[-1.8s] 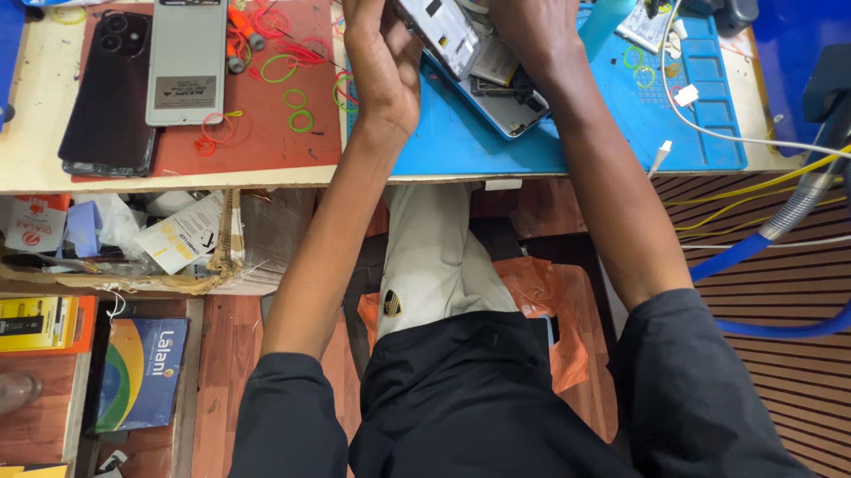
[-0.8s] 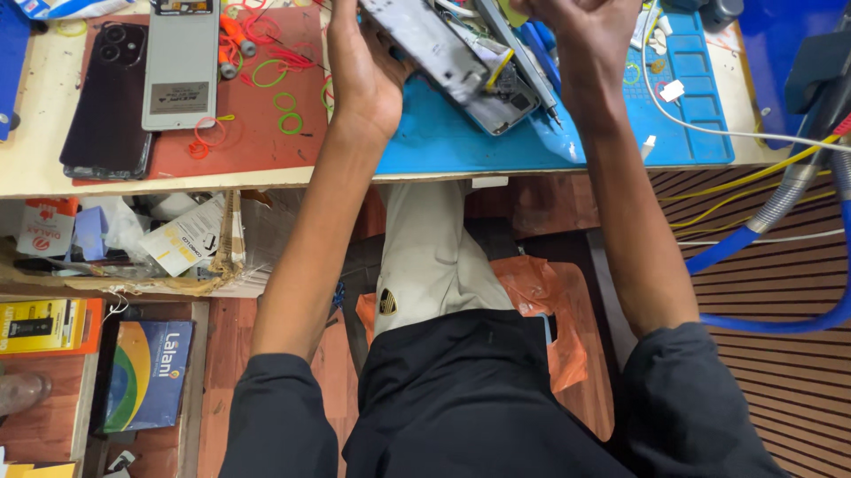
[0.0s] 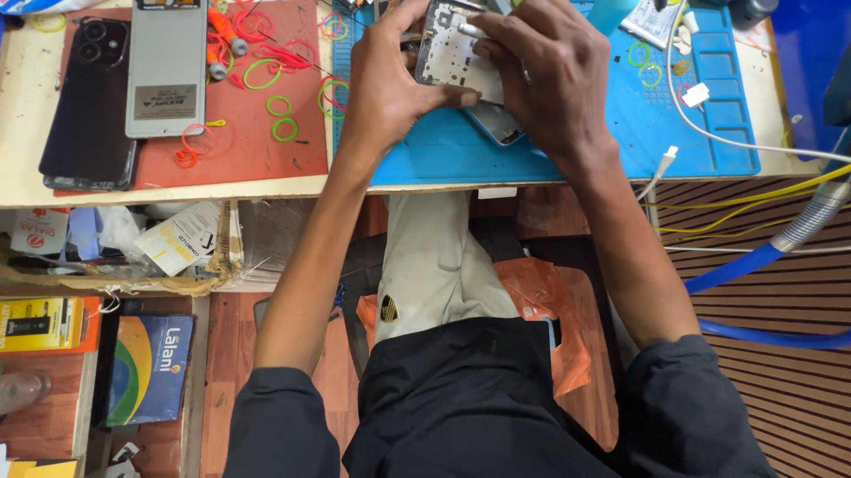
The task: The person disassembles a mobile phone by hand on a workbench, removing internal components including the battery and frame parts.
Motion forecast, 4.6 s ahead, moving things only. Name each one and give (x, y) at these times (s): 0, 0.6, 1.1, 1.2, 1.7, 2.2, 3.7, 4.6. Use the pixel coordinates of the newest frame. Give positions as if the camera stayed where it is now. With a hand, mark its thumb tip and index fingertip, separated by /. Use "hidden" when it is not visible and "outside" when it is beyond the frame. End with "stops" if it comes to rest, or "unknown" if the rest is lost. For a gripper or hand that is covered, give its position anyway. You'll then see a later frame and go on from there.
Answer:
silver phone mid-frame with black rim: (476, 56) (505, 70) (503, 52) (504, 52) (514, 53) stops
left hand: (481, 99)/(448, 2) (467, 121)/(471, 24) (466, 95)/(443, 10) (469, 93)/(443, 7) (467, 95)/(448, 13) (466, 94)/(455, 19) (467, 95)/(459, 19) (468, 93)/(460, 26)
right hand: (493, 45)/(479, 13) (486, 60)/(476, 44) (479, 67)/(468, 55) (478, 69)/(466, 60) (478, 73)/(469, 68) (477, 76)/(465, 71) (476, 94)/(464, 87) (478, 89)/(464, 80)

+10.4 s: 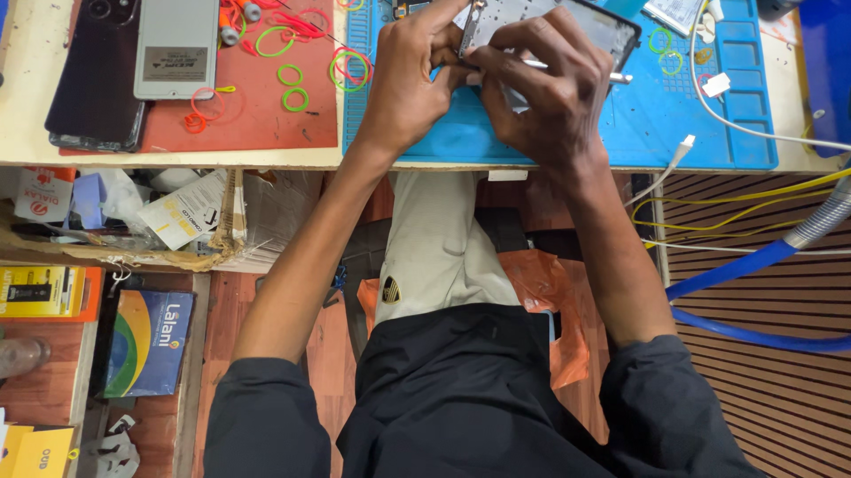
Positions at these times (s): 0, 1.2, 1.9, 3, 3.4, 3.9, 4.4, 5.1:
silver phone mid-frame with black rim: (548, 35) (485, 84) (494, 89) (489, 95) (490, 96) (485, 97) (478, 94) (474, 90)
thin silver metal hand tool: (545, 66) hidden (525, 55) (519, 63) (521, 65) (521, 52) (515, 52) (523, 48)
left hand: (470, 70)/outside (448, 29)/outside (456, 29)/outside (454, 39)/outside (455, 43)/outside (453, 30)/(475, 7) (446, 16)/(478, 9) (441, 8)/(480, 1)
right hand: (500, 73)/(476, 59) (513, 23)/outside (492, 22)/outside (489, 28)/(485, 2) (492, 27)/(487, 1) (490, 24)/(486, 3) (489, 27)/(482, 3) (495, 21)/outside

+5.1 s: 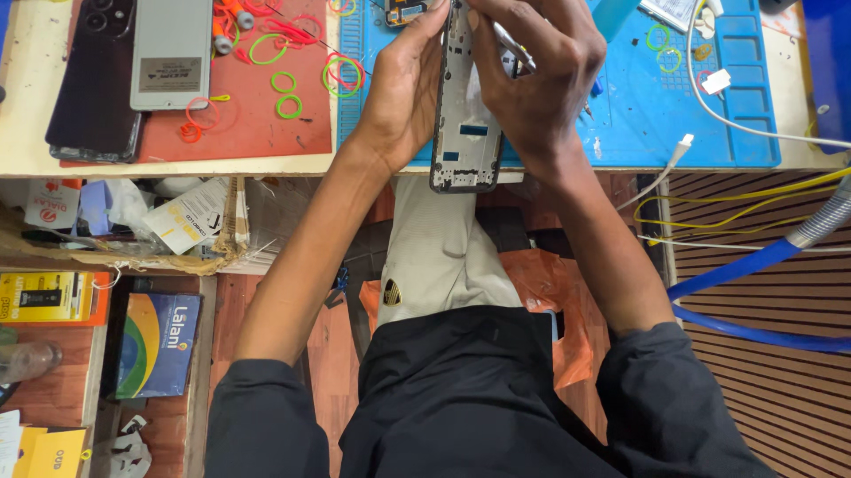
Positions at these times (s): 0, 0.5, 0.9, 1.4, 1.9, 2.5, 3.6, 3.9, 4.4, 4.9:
thin silver metal hand tool: (515, 48) (506, 58) (503, 62) (497, 71) (503, 60) (496, 73) (496, 73) (502, 65) (491, 78) (497, 78)
right hand: (486, 21)/outside (482, 29)/(471, 5) (482, 28)/outside (480, 45)/(464, 25) (485, 28)/outside (479, 42)/(465, 20) (477, 39)/(466, 17) (482, 32)/(469, 5) (477, 48)/(463, 32) (478, 45)/(467, 28)

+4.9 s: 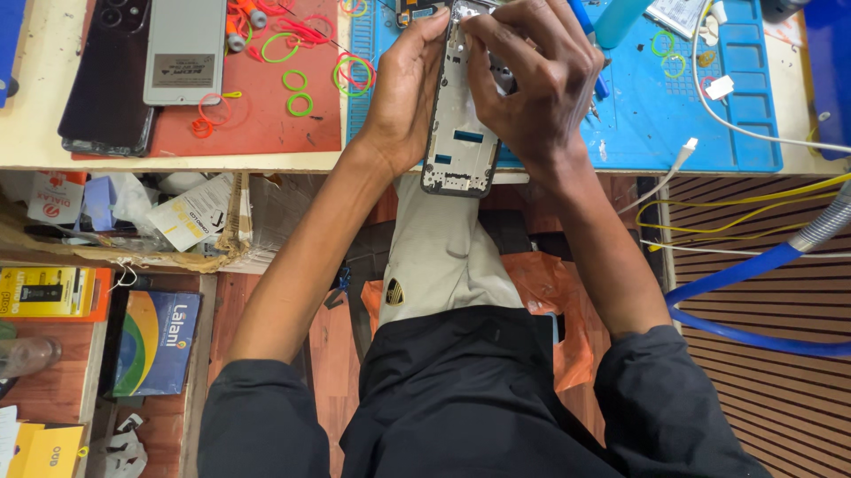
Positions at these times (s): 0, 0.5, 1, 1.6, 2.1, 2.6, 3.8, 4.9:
thin silver metal hand tool: (504, 78) (500, 83) (497, 88) (499, 80) (502, 78) (501, 82) (515, 63) (499, 90)
left hand: (434, 18)/(475, 15) (431, 18)/(473, 16) (428, 15)/(471, 13) (431, 19)/(472, 22) (433, 23)/(472, 22) (431, 27)/(472, 27) (439, 29)/(475, 32) (427, 22)/(468, 24)
right hand: (485, 45)/(475, 27) (485, 50)/(471, 40) (480, 55)/(467, 48) (480, 49)/(468, 34) (483, 46)/(469, 25) (478, 46)/(467, 31) (498, 19)/outside (475, 51)/(464, 40)

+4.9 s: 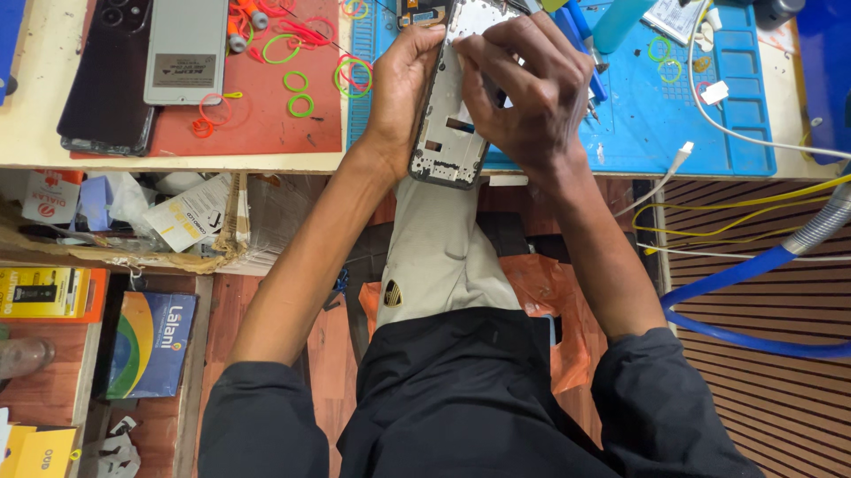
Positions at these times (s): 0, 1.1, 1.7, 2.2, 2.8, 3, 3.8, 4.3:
silver phone mid-frame with black rim: (461, 88) (469, 78) (469, 76) (467, 74) (467, 71) stops
thin silver metal hand tool: (501, 94) (512, 74) (510, 85) (505, 90) (504, 87) (499, 93) (501, 87) (507, 84)
right hand: (478, 55)/(467, 45) (493, 40)/(485, 20) (485, 46)/(477, 30) (481, 49)/(471, 35) (479, 47)/(472, 32) (475, 56)/(465, 43) (478, 50)/(468, 36) (480, 46)/(473, 27)

